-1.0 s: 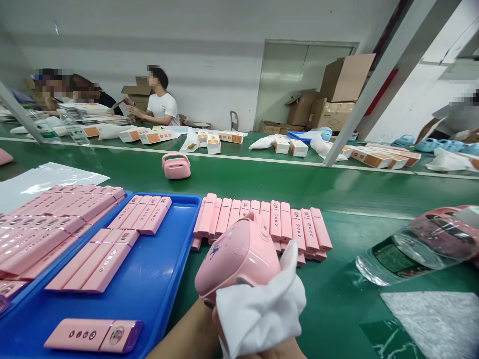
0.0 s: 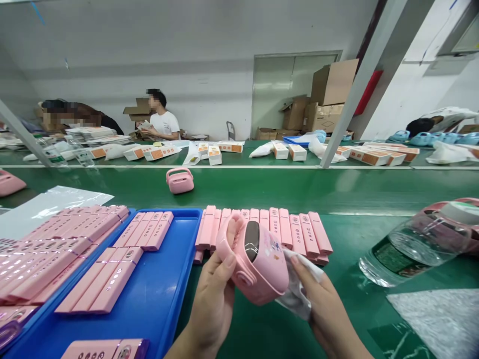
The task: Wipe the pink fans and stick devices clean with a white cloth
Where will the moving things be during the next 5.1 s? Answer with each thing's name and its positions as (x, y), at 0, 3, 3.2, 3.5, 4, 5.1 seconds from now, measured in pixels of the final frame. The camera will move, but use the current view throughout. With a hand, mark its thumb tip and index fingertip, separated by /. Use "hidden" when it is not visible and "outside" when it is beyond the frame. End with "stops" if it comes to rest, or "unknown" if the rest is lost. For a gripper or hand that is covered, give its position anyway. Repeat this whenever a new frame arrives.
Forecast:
white cloth: (301, 284) hidden hidden (297, 283) (293, 305) (287, 298)
pink fan with handle: (254, 259) (268, 189) stops
pink fan with handle: (180, 181) (206, 179) (246, 264) (260, 332) (254, 317) (268, 292)
left hand: (229, 248)/(233, 224) (196, 158)/(198, 167) (236, 223)/(235, 232) (261, 300)/(259, 304) (246, 291)/(253, 260) (273, 279)/(269, 252)

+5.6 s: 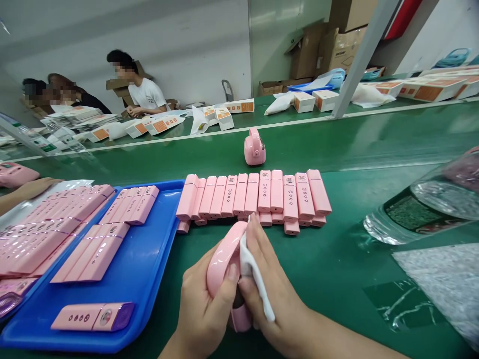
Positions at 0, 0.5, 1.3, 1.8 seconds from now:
white cloth: (254, 271) (287, 260) (313, 260) (322, 253)
pink fan with handle: (231, 277) (258, 306) (289, 294) (299, 286)
left hand: (235, 265)/(239, 237) (255, 282)/(265, 272) (311, 325)/(291, 262) (326, 315)/(302, 251)
right hand: (240, 275)/(247, 224) (267, 239)/(252, 244) (292, 249)/(287, 262) (298, 229)/(316, 259)

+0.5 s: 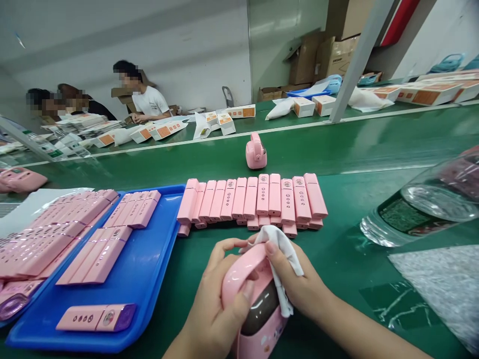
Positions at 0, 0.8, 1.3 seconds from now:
white cloth: (283, 261) (305, 260) (315, 254)
pink fan with handle: (254, 304) (284, 294) (294, 287)
left hand: (251, 282)/(262, 272) (305, 324)/(287, 263) (320, 315)/(298, 252)
right hand: (263, 241)/(250, 246) (286, 250)/(282, 263) (292, 231)/(310, 260)

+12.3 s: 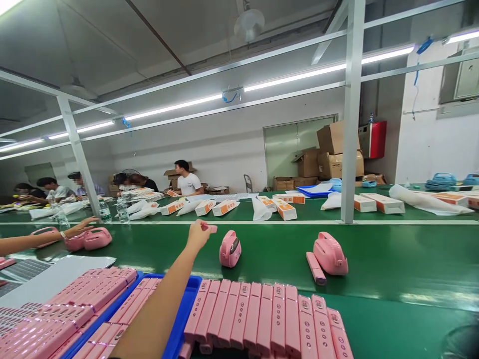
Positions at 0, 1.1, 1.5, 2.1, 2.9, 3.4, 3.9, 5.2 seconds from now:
pink stick device: (209, 228) (224, 266) stops
pink stick device: hidden (162, 309) outside outside outside outside outside outside
left hand: (212, 224)/(210, 224) (174, 303)/(172, 297) outside/(230, 321) outside (236, 353)/outside (223, 339)/outside outside outside

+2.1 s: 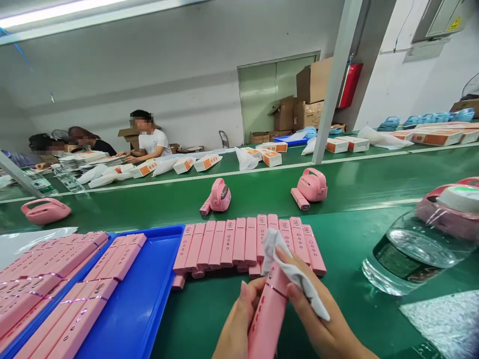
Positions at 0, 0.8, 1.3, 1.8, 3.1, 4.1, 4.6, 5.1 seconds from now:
white cloth: (288, 264) (251, 308) (250, 321) (303, 282) (297, 274) (297, 273) (233, 348) (292, 285)
pink stick device: (269, 311) (255, 309) (242, 293) (251, 313) (259, 319) (262, 320) (244, 296) (256, 318)
left hand: (247, 279)/(276, 281) (225, 275)/(266, 276) (211, 268)/(248, 273) (244, 282)/(263, 293) (258, 285)/(275, 317) (257, 287)/(281, 305) (226, 265)/(264, 292) (249, 280)/(274, 346)
right hand: (287, 285)/(278, 252) (258, 341)/(243, 316) (264, 358)/(251, 351) (310, 277)/(297, 253) (303, 271)/(288, 253) (302, 264)/(286, 258) outside (295, 273)/(280, 272)

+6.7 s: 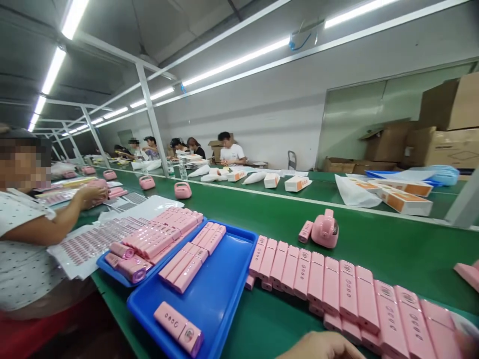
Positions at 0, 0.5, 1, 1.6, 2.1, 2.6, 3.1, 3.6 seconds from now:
white cloth: hidden hidden outside outside (388, 339) (377, 339) outside hidden
pink stick device: (191, 270) (195, 266) (276, 283) outside outside outside outside (338, 343)

